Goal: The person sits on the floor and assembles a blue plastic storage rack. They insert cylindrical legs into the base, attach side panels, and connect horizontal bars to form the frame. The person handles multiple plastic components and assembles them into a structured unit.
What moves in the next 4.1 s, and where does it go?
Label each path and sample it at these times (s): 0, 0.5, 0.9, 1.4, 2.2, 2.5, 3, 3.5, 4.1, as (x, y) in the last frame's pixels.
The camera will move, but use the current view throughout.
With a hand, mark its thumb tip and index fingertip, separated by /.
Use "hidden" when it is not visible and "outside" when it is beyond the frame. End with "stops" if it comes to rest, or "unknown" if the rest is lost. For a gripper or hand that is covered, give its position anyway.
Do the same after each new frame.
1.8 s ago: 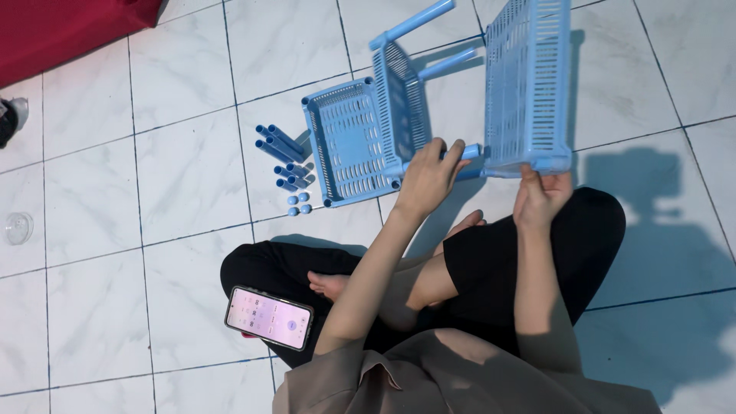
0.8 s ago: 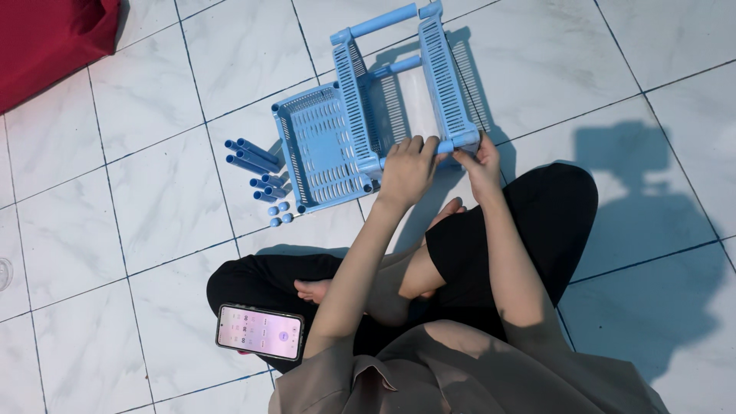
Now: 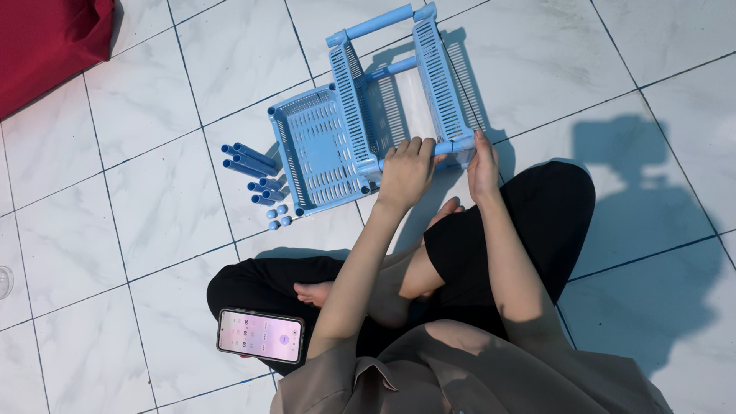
blue slotted plastic basket: (440, 83) (442, 82) (441, 82) (437, 85) (436, 90) (441, 87) (437, 82) (442, 70) (458, 78)
left hand: (444, 155)/(429, 148) (449, 160)/(427, 154) (446, 158)/(426, 153) (447, 157)/(425, 155) (439, 197)/(437, 176) (420, 197)/(423, 175) (411, 184)/(419, 165) (415, 163)/(425, 140) (424, 163)/(437, 131)
right hand: (483, 132)/(465, 130) (478, 134)/(463, 131) (474, 136)/(457, 128) (469, 138)/(449, 135) (488, 136)/(469, 137) (474, 157)/(470, 141) (471, 156)/(467, 143) (483, 135)/(472, 132) (503, 129)/(489, 118)

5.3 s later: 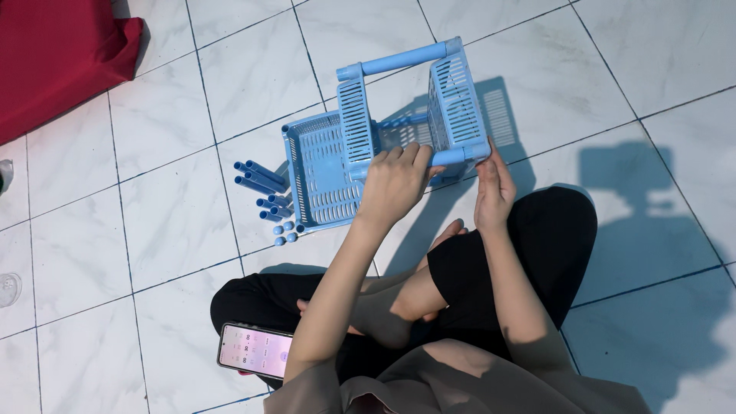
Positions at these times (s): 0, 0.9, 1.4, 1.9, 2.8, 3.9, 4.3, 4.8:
left hand: (444, 168)/(420, 162) (441, 157)/(415, 157) (442, 159)/(417, 162) (454, 169)/(414, 165) (451, 170)/(419, 152) (339, 102)/(366, 113) (348, 107)/(349, 115) (352, 116)/(347, 107)
right hand: (493, 163)/(488, 140) (460, 175)/(477, 134) (516, 121)/(494, 105) (488, 73)/(456, 69) (486, 89)/(460, 89) (473, 81)/(444, 87) (478, 96)/(454, 104) (469, 101)/(459, 105)

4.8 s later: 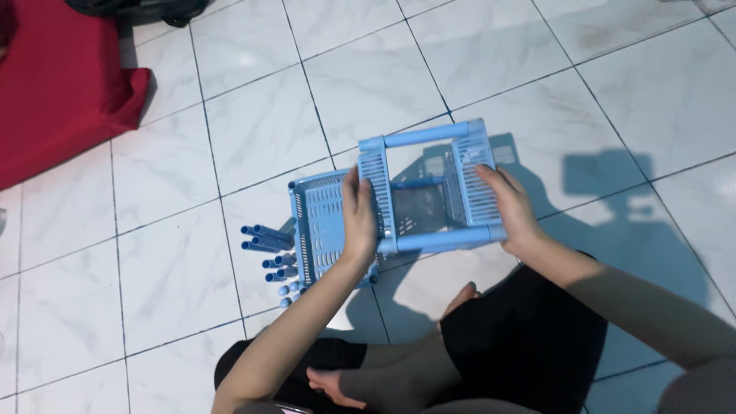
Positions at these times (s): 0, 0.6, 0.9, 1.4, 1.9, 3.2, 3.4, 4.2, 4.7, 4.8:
blue plastic basket with four legs: (377, 193) (367, 175) (368, 179) (372, 177) (373, 180) (366, 186) (367, 179) stops
blue slotted plastic basket: (476, 182) (462, 168) (461, 169) (465, 166) (463, 164) (455, 172) (459, 162) (459, 156) stops
left hand: (365, 182)/(360, 168) (433, 221)/(428, 222) (438, 234)/(428, 233) (452, 229)/(436, 220) (441, 227)/(439, 199) (432, 225)/(424, 223) (436, 226)/(428, 217) (454, 304)/(443, 282) (401, 272)/(385, 255) (392, 264)/(369, 249)
right hand: (484, 169)/(472, 170) (474, 160)/(463, 158) (472, 161)/(461, 162) (524, 181)/(492, 178) (524, 210)/(508, 198) (484, 200)/(452, 161) (533, 199)/(524, 158) (480, 224)/(480, 211) (465, 237)/(468, 217) (460, 240)/(466, 219)

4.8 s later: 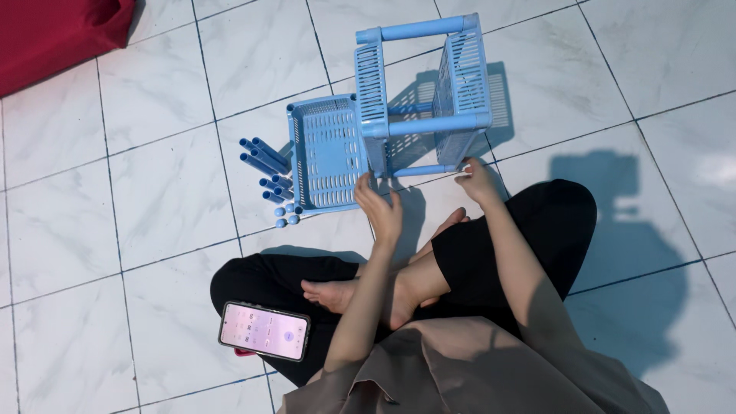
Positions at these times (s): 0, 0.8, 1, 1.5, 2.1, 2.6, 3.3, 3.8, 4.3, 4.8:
blue slotted plastic basket: (462, 92) (462, 97) (459, 88) (455, 93) (454, 107) stops
left hand: (393, 198)/(371, 181) (394, 182)/(369, 168) (395, 181)/(368, 166) (400, 170)/(372, 160) (407, 171)/(376, 156) (440, 179)/(435, 165) (443, 179)/(431, 176) (435, 165)/(422, 143) (366, 133)/(358, 125) (381, 135)/(365, 125)
right hand: (456, 181)/(464, 163) (456, 177)/(460, 173) (459, 169)/(461, 164) (475, 144)/(467, 153) (489, 140)/(471, 142) (497, 137)/(470, 137) (496, 142)/(478, 119) (502, 142)/(483, 119) (494, 141)/(474, 122) (488, 142)/(475, 120)

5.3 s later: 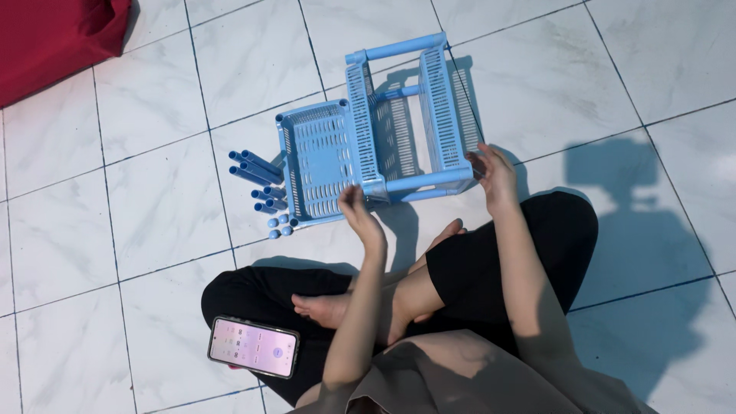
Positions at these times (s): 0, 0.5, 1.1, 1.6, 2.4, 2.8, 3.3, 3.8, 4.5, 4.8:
blue plastic basket with four legs: (363, 124) (366, 123) (361, 130) (370, 131) (368, 130) (377, 127) (374, 129) (372, 129) (380, 126) (380, 126)
blue slotted plastic basket: (442, 113) (443, 111) (441, 125) (450, 128) (461, 112) (475, 104) stops
left hand: (354, 190)/(351, 182) (392, 219)/(366, 195) (397, 218)/(357, 202) (389, 208)/(356, 194) (399, 185)/(363, 171) (402, 181)/(362, 157) (458, 178)/(437, 157) (468, 162)/(440, 164) (370, 159)/(360, 143) (373, 186)/(351, 163)
right hand: (488, 148)/(478, 143) (454, 194)/(460, 191) (463, 187)/(458, 187) (458, 191)/(449, 190) (474, 171)/(472, 160) (488, 158)/(502, 140) (483, 169)/(509, 137) (493, 182)/(512, 133) (464, 170)/(477, 154) (460, 166)/(468, 158)

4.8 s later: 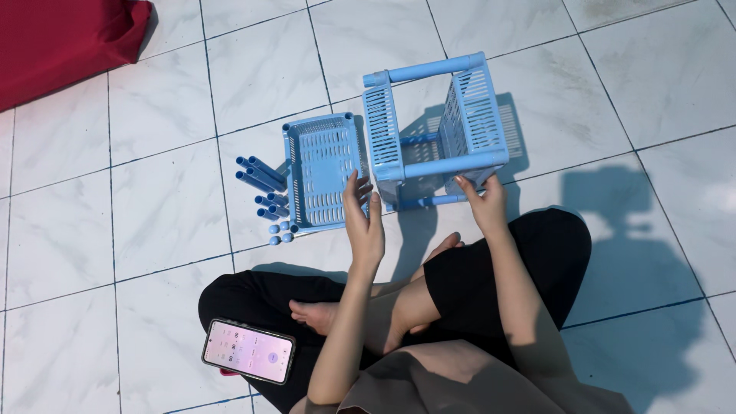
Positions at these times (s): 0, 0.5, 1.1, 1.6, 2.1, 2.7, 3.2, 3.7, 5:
blue plastic basket with four legs: (384, 136) (384, 136) (381, 159) (391, 179) (427, 181) (418, 152) (422, 154) (422, 147) (422, 147)
blue slotted plastic basket: (471, 122) (470, 125) (463, 116) (439, 101) (434, 114) (417, 119) stops
left hand: (374, 193)/(354, 170) (382, 131)/(351, 101) (377, 114)/(373, 85) (364, 140)/(356, 133) (402, 201)/(390, 196) (406, 216)/(390, 208) (405, 221)/(388, 212) (400, 233)/(383, 223) (411, 224)/(415, 217)
right hand: (458, 178)/(466, 171) (454, 183)/(465, 174) (469, 176)/(489, 161) (474, 174)/(466, 166) (467, 183)/(470, 175) (465, 179)/(468, 175) (460, 193)/(470, 181) (441, 271)/(450, 239) (277, 144)/(265, 141)

